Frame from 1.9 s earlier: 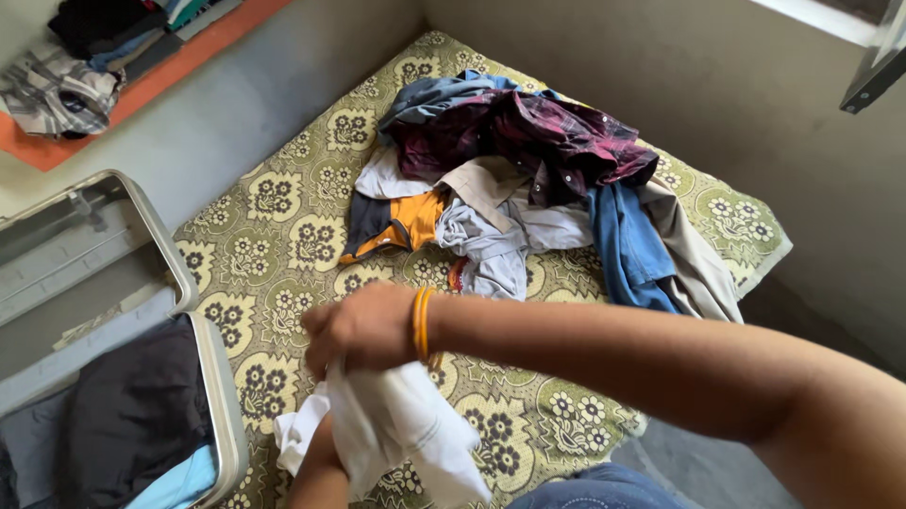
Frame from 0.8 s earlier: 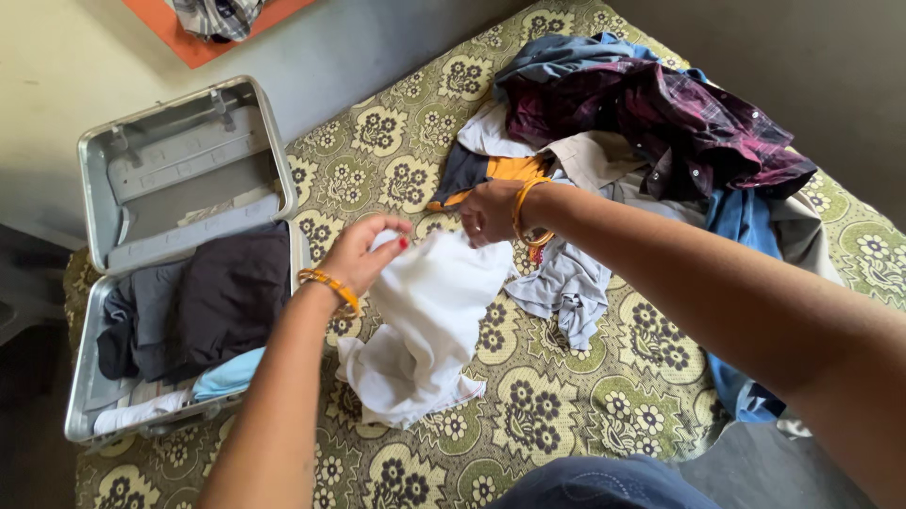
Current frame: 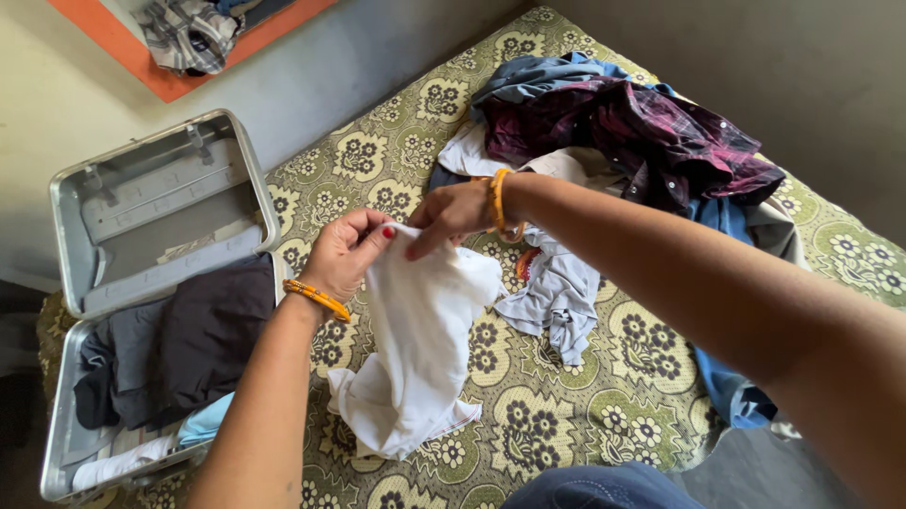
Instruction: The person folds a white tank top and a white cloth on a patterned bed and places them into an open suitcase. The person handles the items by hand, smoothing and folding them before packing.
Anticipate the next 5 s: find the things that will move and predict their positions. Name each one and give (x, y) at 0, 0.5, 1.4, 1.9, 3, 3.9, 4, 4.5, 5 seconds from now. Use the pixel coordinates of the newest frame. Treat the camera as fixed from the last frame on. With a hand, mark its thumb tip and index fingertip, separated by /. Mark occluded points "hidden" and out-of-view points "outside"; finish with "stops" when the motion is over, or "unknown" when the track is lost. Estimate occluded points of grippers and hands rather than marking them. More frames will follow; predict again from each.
white cloth with striped border: (418, 332) (424, 301) (439, 330) (480, 268) (468, 242) (454, 260) (450, 255) (454, 264) (463, 272)
left hand: (390, 233)/(397, 230) (391, 261)/(397, 256) (412, 223)/(418, 222) (392, 252)/(399, 249) (389, 219)/(391, 206) (315, 217)/(318, 207) (312, 201)/(312, 195) (332, 196)/(331, 182) (383, 232)/(380, 205)
right hand: (411, 250)/(412, 253) (431, 144)/(435, 148) (417, 232)/(431, 222) (538, 60)/(549, 77) (495, 91)/(506, 84) (464, 190)/(478, 168) (470, 183)/(484, 162) (495, 189)/(507, 171) (508, 204)/(525, 184)

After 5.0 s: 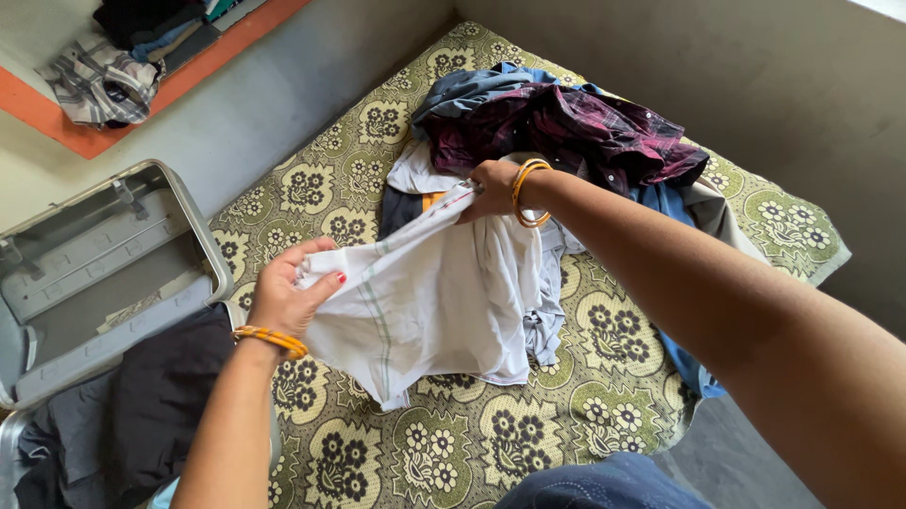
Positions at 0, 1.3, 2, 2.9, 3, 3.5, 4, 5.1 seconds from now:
white cloth with striped border: (428, 300) (439, 322) (446, 321) (374, 282) (386, 274) (431, 247) (454, 336) (468, 334)
left hand: (337, 274)/(331, 247) (373, 254)/(374, 266) (385, 257)/(387, 261) (221, 263)/(219, 265) (231, 258)/(229, 259) (297, 229)/(287, 220) (398, 293)/(391, 288) (451, 390)/(446, 382)
right hand: (461, 225)/(476, 202) (389, 258)/(372, 226) (385, 252)/(387, 243) (476, 172)/(474, 169) (495, 135)/(496, 143) (538, 51)/(540, 73) (454, 252)/(454, 243) (463, 392)/(458, 385)

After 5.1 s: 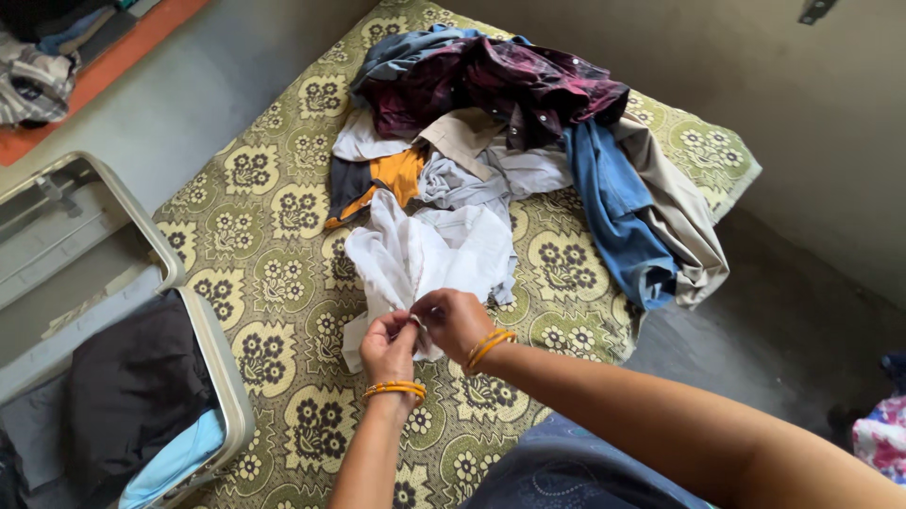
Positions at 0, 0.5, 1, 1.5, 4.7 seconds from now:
white cloth with striped border: (422, 266) (434, 273) (428, 320) (413, 277) outside
left hand: (413, 321)/(407, 315) (419, 326)/(415, 317) (417, 291)/(412, 278) (360, 154)/(365, 148) outside
right hand: (423, 319)/(417, 314) (434, 342)/(416, 330) (420, 282)/(412, 280) (372, 139)/(362, 144) outside

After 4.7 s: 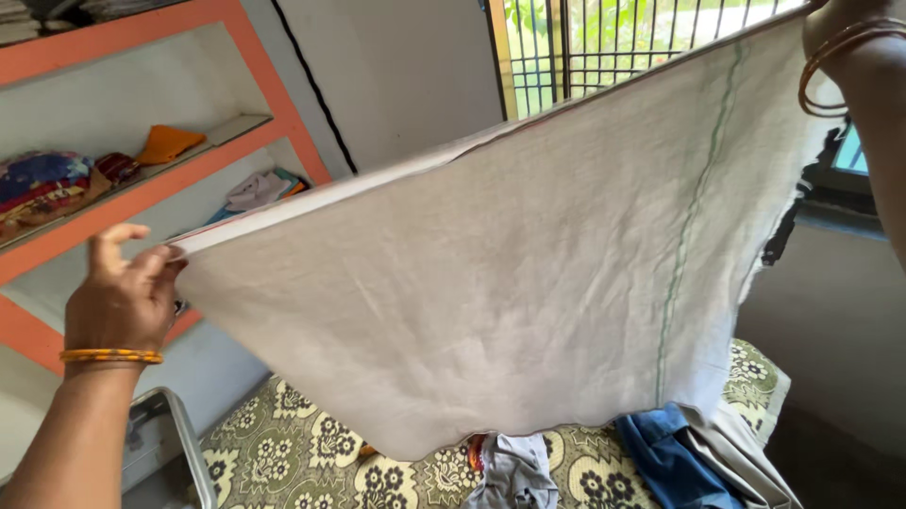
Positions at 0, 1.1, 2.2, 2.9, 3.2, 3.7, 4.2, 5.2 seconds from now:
white cloth with striped border: (503, 276) (513, 327) (437, 351) (446, 344) (423, 311) (404, 281) (366, 322) (342, 396)
left hand: (167, 273)/(159, 252) (322, 188)/(320, 204) (351, 202)/(360, 183) (387, 262)/(371, 237) (385, 321)/(373, 310) (245, 286)/(249, 283) (108, 243)/(138, 254) (121, 359)/(144, 362)
right hand: (760, 7)/outside (516, 73)/(519, 64) (380, 199)/(376, 185) (371, 189)/(352, 172) (358, 140)/(344, 108) (442, 101)/(437, 74) (443, 165)/(432, 141) (350, 250)/(341, 243)

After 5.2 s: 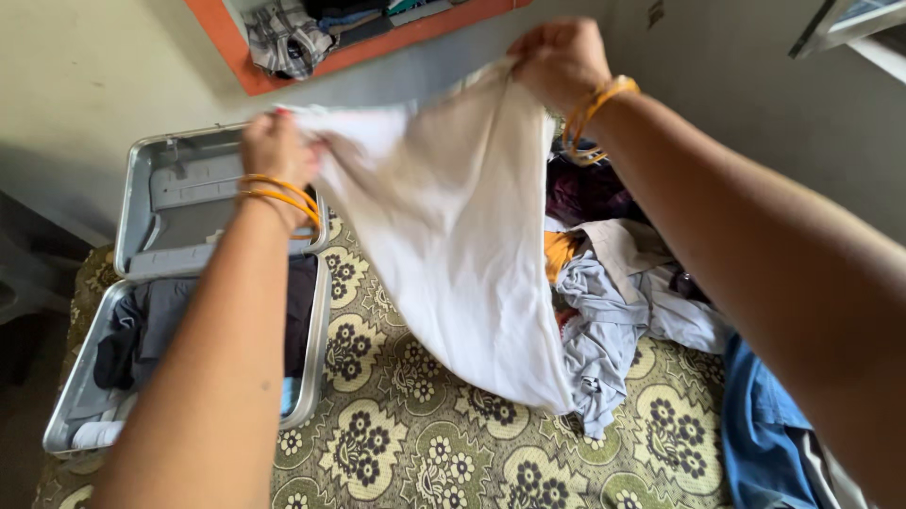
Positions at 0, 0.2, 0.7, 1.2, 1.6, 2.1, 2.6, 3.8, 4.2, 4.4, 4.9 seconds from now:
white cloth with striped border: (456, 226) (414, 156) (420, 221) (473, 353) (458, 337) (450, 335) (449, 322) (452, 314) (448, 304) (449, 310) (439, 311)
left hand: (281, 108)/(297, 120) (151, 50)/(160, 48) (232, 216)/(241, 224) (410, 442)/(406, 457) (408, 411)/(411, 413) (354, 355)/(348, 356) (355, 306)/(351, 308) (424, 320)/(403, 303) (439, 361)/(420, 341) (439, 358)/(417, 336) (431, 319)/(433, 325)
right hand: (520, 76)/(514, 63) (538, 81)/(532, 71) (565, 141)/(560, 134) (611, 370)/(599, 369) (561, 355)/(558, 354) (511, 285)/(505, 286) (494, 256)/(490, 254) (469, 289)/(473, 265) (480, 334)/(488, 309) (498, 325)/(512, 296) (490, 319)/(493, 309)

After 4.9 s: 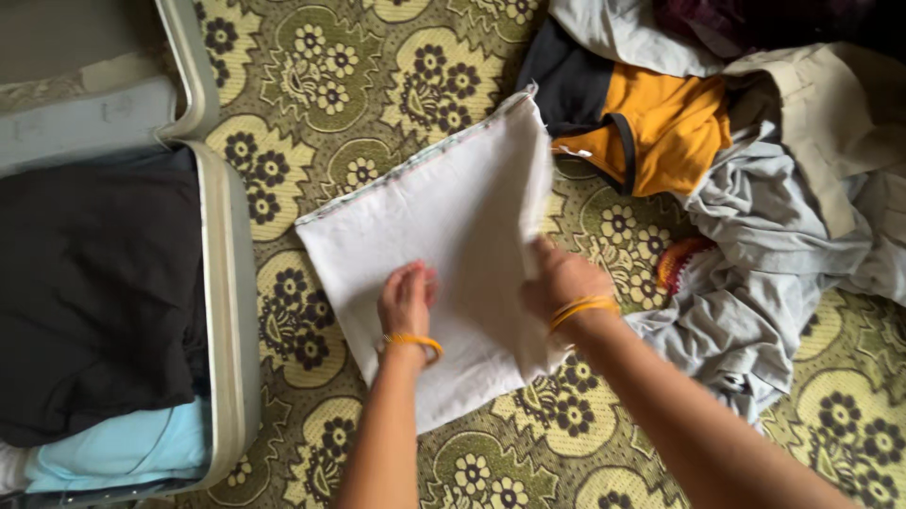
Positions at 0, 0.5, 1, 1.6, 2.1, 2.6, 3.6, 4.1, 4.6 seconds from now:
white cloth with striped border: (432, 254) (398, 310) (385, 306) (395, 306) (364, 284) (374, 296) (396, 314) (400, 311) (386, 300)
left hand: (417, 268)/(421, 267) (321, 262)/(333, 252) (330, 282)/(281, 255) (453, 362)/(391, 300) (433, 356)/(384, 295) (424, 424)/(421, 389) (425, 436)/(406, 399) (375, 392)/(364, 383) (406, 398)/(389, 367)
right hand: (536, 283)/(538, 249) (412, 421)/(378, 371) (402, 387)/(382, 362) (355, 237)/(338, 187) (470, 425)/(438, 364) (474, 386)/(454, 363) (497, 386)/(466, 366) (473, 312)/(476, 299) (466, 354)/(429, 331)

